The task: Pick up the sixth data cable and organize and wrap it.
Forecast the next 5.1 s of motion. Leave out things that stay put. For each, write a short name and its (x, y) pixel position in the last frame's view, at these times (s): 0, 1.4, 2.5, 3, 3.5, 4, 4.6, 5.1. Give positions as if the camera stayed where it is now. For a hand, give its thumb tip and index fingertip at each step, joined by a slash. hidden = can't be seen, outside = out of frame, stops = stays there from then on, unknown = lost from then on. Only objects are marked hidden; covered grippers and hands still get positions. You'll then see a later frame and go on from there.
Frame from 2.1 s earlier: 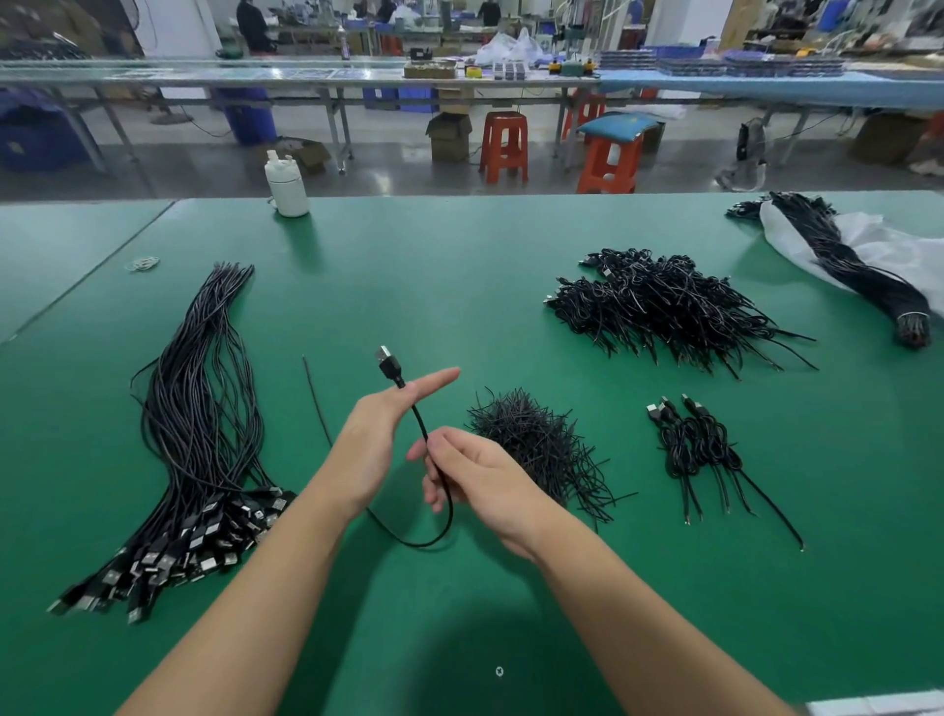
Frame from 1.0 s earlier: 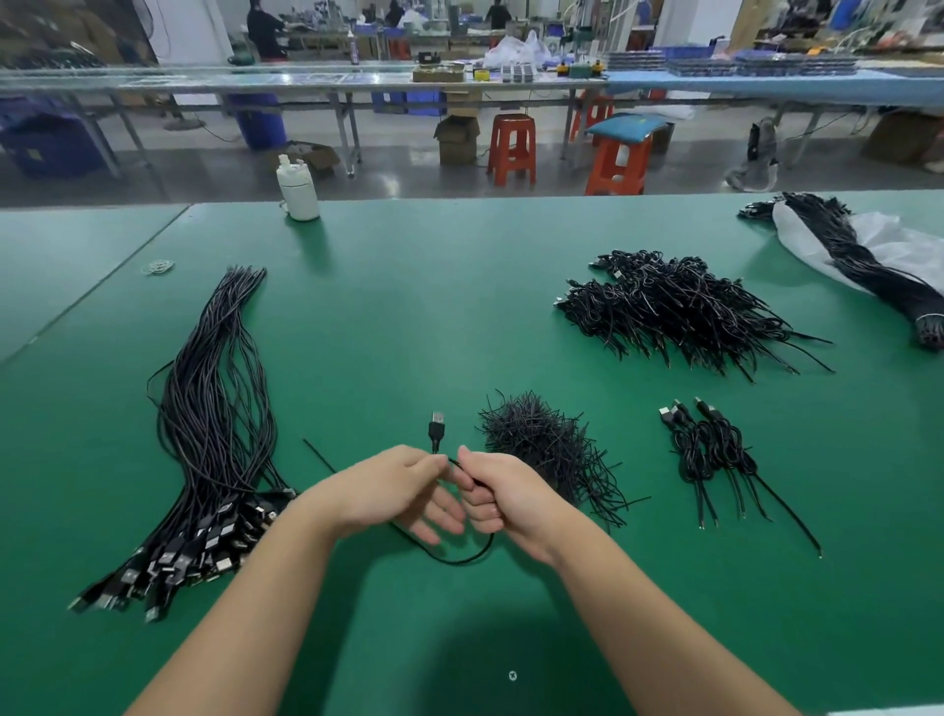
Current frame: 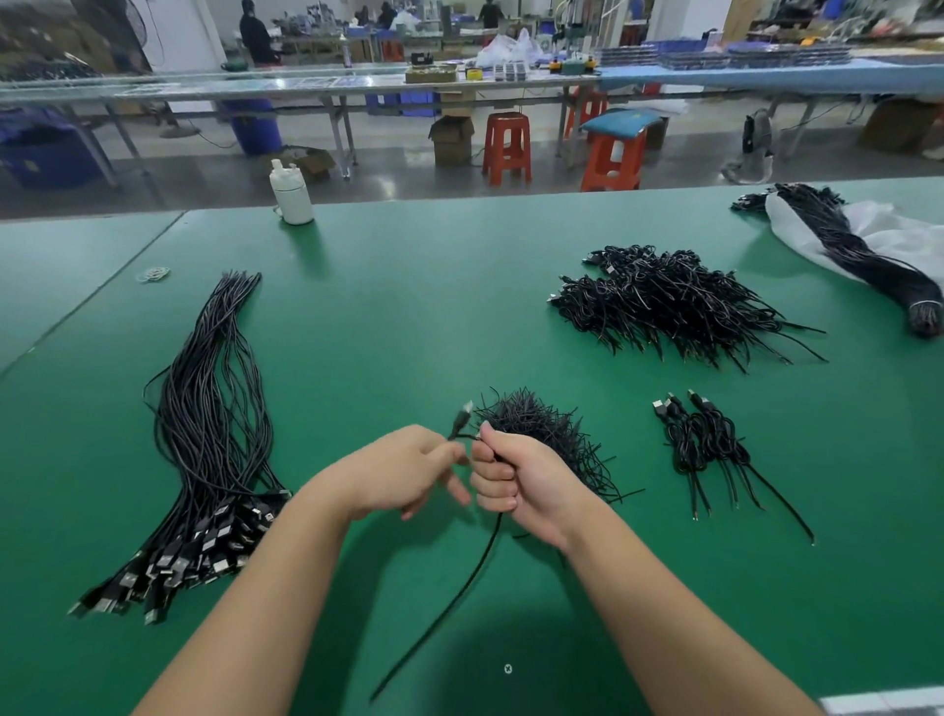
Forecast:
black USB data cable: (466, 443) (461, 441) (474, 459) (484, 452) (492, 454) (545, 429) (556, 434) (514, 440)
black twist tie: hidden hidden hidden hidden hidden hidden (524, 509) (501, 447)
left hand: (457, 448)/(463, 476) (459, 401)/(483, 410) (483, 428)/(512, 447) (482, 433)/(471, 454) (493, 432)/(483, 444) (525, 484)/(511, 480) (525, 514)/(519, 518) (491, 444)/(499, 445)
right hand: (478, 424)/(488, 456) (470, 459)/(476, 507) (461, 490)/(462, 439) (486, 464)/(490, 449) (485, 464)/(468, 436) (548, 434)/(550, 458) (565, 439)/(563, 467) (517, 447)/(518, 475)

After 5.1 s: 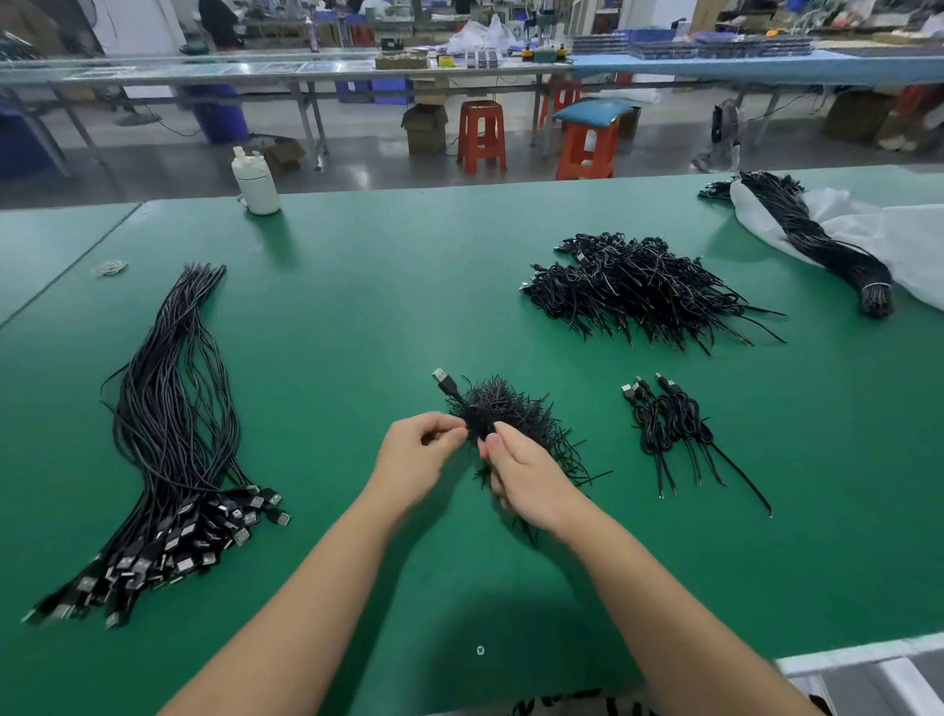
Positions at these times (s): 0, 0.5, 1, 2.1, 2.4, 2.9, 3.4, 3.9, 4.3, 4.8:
black USB data cable: (482, 427) (487, 428) (485, 445) (480, 461) (470, 452) (476, 427) (478, 438) (478, 427) (482, 424) (492, 445)
black twist tie: (470, 434) (484, 440) (490, 440) (480, 458) (469, 447) (472, 427) (470, 426) (470, 424) (472, 422) (488, 437)
left hand: (461, 432)/(468, 432) (471, 448)/(472, 451) (475, 430)/(483, 438) (473, 448)/(473, 456) (462, 441)/(460, 451) (473, 432)/(468, 432) (459, 421)/(460, 429) (465, 424)/(463, 429) (466, 420)/(465, 426) (480, 435)/(483, 439)
right hand: (486, 433)/(487, 461) (495, 431)/(500, 460) (485, 454)/(493, 468) (477, 463)/(489, 462) (506, 446)/(492, 422) (488, 435)/(485, 427) (489, 427)/(469, 423) (478, 432)/(466, 416) (482, 428)/(469, 427) (498, 423)/(497, 397)

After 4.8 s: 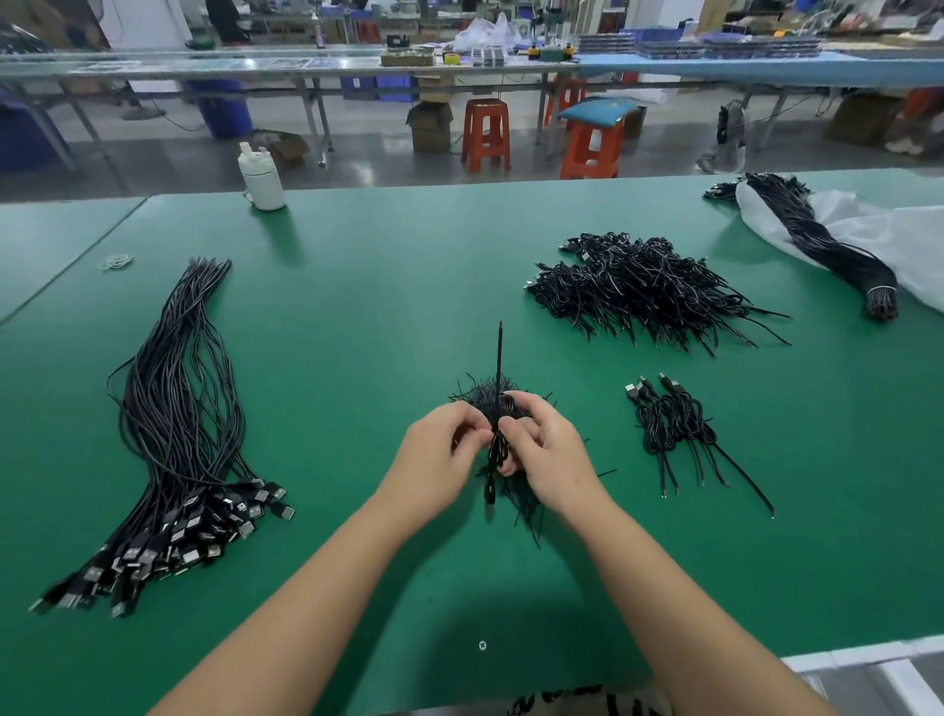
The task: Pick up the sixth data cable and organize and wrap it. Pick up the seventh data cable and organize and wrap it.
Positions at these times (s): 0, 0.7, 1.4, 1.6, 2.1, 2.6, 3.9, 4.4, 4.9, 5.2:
black USB data cable: (497, 441) (493, 436) (501, 449) (507, 450) (609, 412) (622, 424) (636, 421) stops
black USB data cable: hidden hidden hidden hidden hidden hidden (249, 476) (420, 479) (466, 467) (461, 475)
black twist tie: (493, 434) (483, 433) (498, 441) (505, 444) (608, 411) hidden hidden hidden hidden hidden
left hand: (485, 431)/(488, 435) (472, 436)/(475, 434) (469, 452)/(485, 449) (483, 450)/(491, 445) (398, 459)/(404, 453) (395, 463)/(400, 455) (235, 476)/(248, 476) (440, 405)/(439, 403) (461, 374)/(483, 373) (442, 372)/(483, 379)
right hand: (503, 420)/(502, 394) (508, 439)/(479, 423) (500, 439)/(511, 476) (506, 443)/(509, 471) (608, 402)/(619, 432) (619, 425)/(645, 442) (602, 449)/(609, 467) (541, 394)/(517, 402) (461, 404)/(452, 427) (450, 415)/(442, 444)

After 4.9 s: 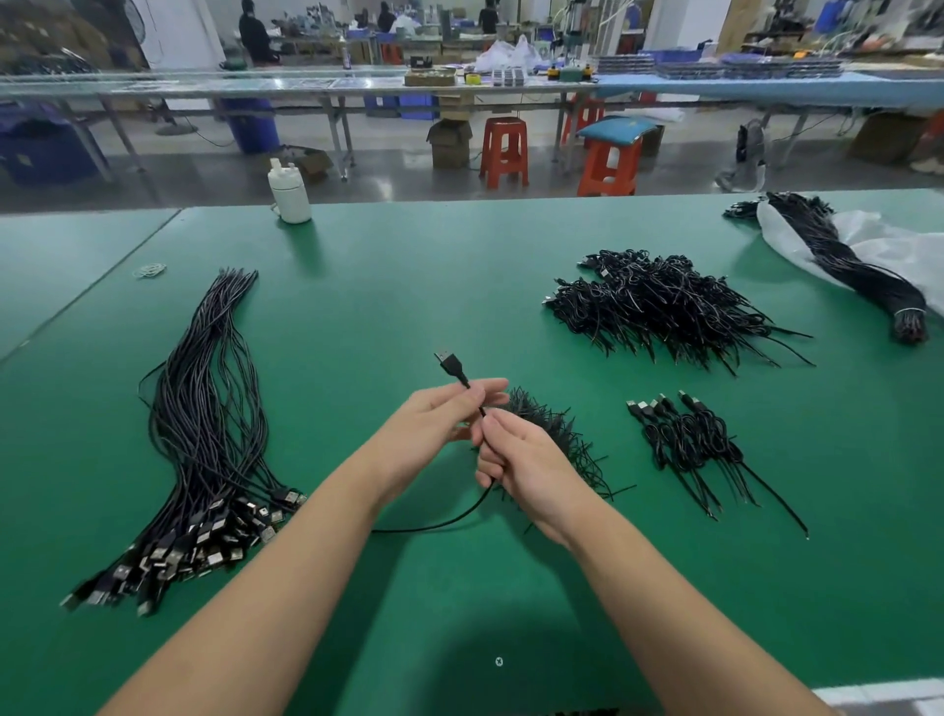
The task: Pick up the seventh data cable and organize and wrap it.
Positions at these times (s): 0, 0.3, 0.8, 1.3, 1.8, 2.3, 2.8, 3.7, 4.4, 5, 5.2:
black USB data cable: (487, 480) (482, 488) (479, 471) (480, 475) (443, 451) (439, 431) (461, 449) (453, 433) (473, 447) (487, 441) (489, 453)
left hand: (483, 387)/(506, 386) (465, 385)/(505, 392) (466, 455)/(470, 503) (468, 451)/(481, 477) (446, 397)/(474, 425) (421, 395)/(452, 401) (464, 455)/(468, 491) (455, 389)/(467, 408) (487, 417)/(494, 444) (505, 433)/(494, 444) (500, 441)/(467, 459)
right hand: (482, 417)/(474, 440) (472, 428)/(464, 456) (479, 427)/(482, 453) (473, 446)/(475, 483) (462, 441)/(471, 474) (460, 447)/(466, 474) (478, 427)/(487, 453) (458, 468)/(449, 477) (452, 484)/(459, 463) (495, 459)/(496, 466) (481, 473)/(476, 467)

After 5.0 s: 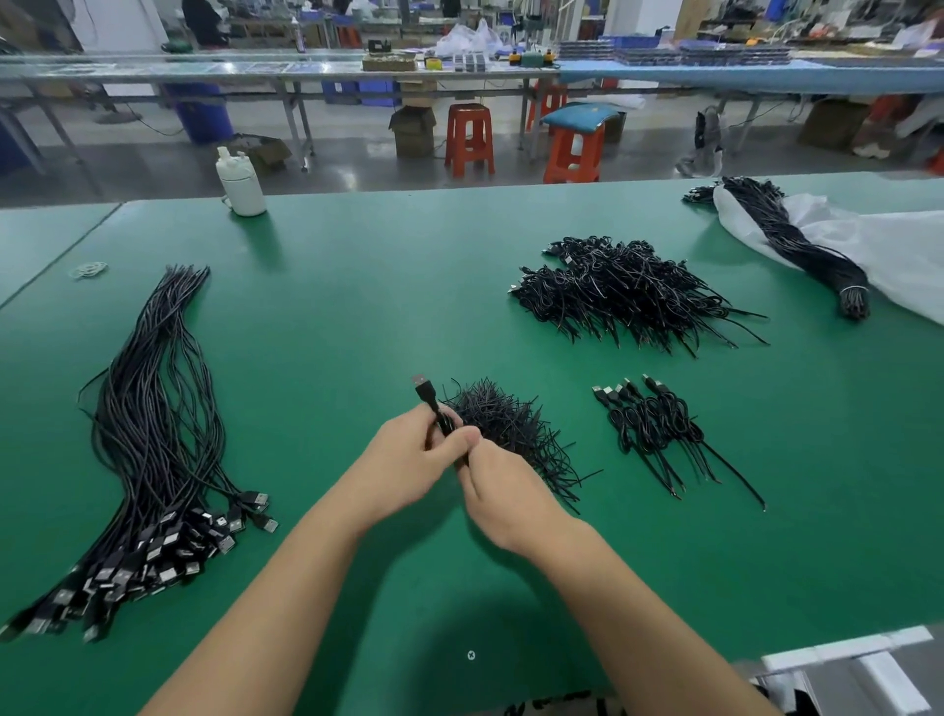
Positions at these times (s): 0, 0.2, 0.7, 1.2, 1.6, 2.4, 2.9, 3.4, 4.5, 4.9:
black USB data cable: (451, 435) (454, 447) (495, 425) (586, 444) (589, 441) (573, 449) (486, 449) (497, 443) (477, 462) (482, 476)
black twist tie: hidden hidden hidden hidden hidden (460, 441) (466, 449) (495, 449) (478, 455) (484, 470)
left hand: (469, 427)/(458, 439) (465, 435)/(431, 455) (511, 426)/(489, 442) (539, 425)/(559, 417) (556, 438)/(566, 442) (454, 442)/(462, 445) (474, 446)/(478, 454) (483, 448)/(481, 454) (480, 427)/(472, 461) (478, 462)/(481, 472)
right hand: (460, 454)/(462, 460) (447, 468)/(442, 462) (501, 445)/(486, 442) (591, 457)/(591, 483) (594, 458)/(595, 485) (579, 459)/(581, 485) (490, 462)/(482, 449) (509, 438)/(506, 467) (475, 465)/(501, 481) (478, 477)/(503, 491)

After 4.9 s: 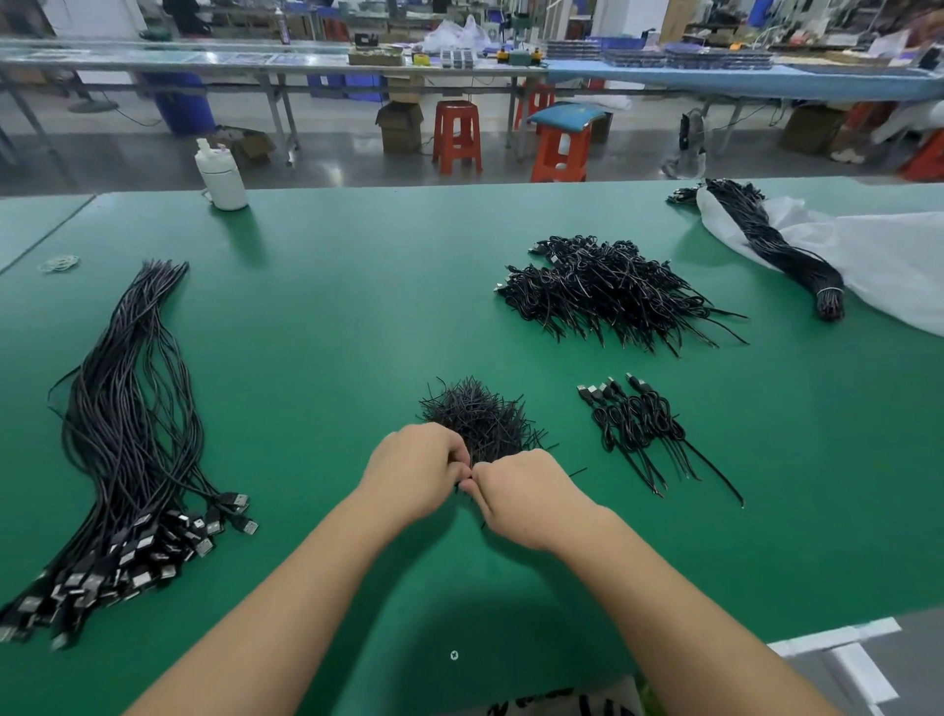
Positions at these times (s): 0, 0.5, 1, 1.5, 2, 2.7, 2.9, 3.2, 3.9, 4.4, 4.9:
black USB data cable: (466, 475) (458, 473) (448, 452) (464, 442) (470, 438) (458, 426) (460, 421) (465, 438) (459, 431) (461, 441) (526, 426)
black twist tie: (468, 469) (456, 464) (445, 448) (455, 436) (461, 430) (449, 430) (452, 418) (454, 417) (450, 422) (460, 429) (525, 422)
left hand: (462, 461)/(464, 471) (448, 456)/(447, 471) (447, 451)/(443, 453) (450, 431)/(452, 442) (452, 426)/(450, 437) (447, 431)/(449, 438) (442, 416)/(444, 425) (439, 420)/(445, 427) (439, 422)/(449, 424) (423, 429)/(445, 431) (415, 436)/(413, 427)
right hand: (462, 476)/(487, 490) (477, 459)/(472, 443) (459, 446)/(457, 434) (466, 415)/(476, 408) (475, 413)/(468, 407) (460, 434)/(452, 418) (459, 419)/(460, 434) (461, 409)/(464, 397) (470, 428)/(454, 420) (462, 429)/(471, 460) (526, 413)/(524, 433)

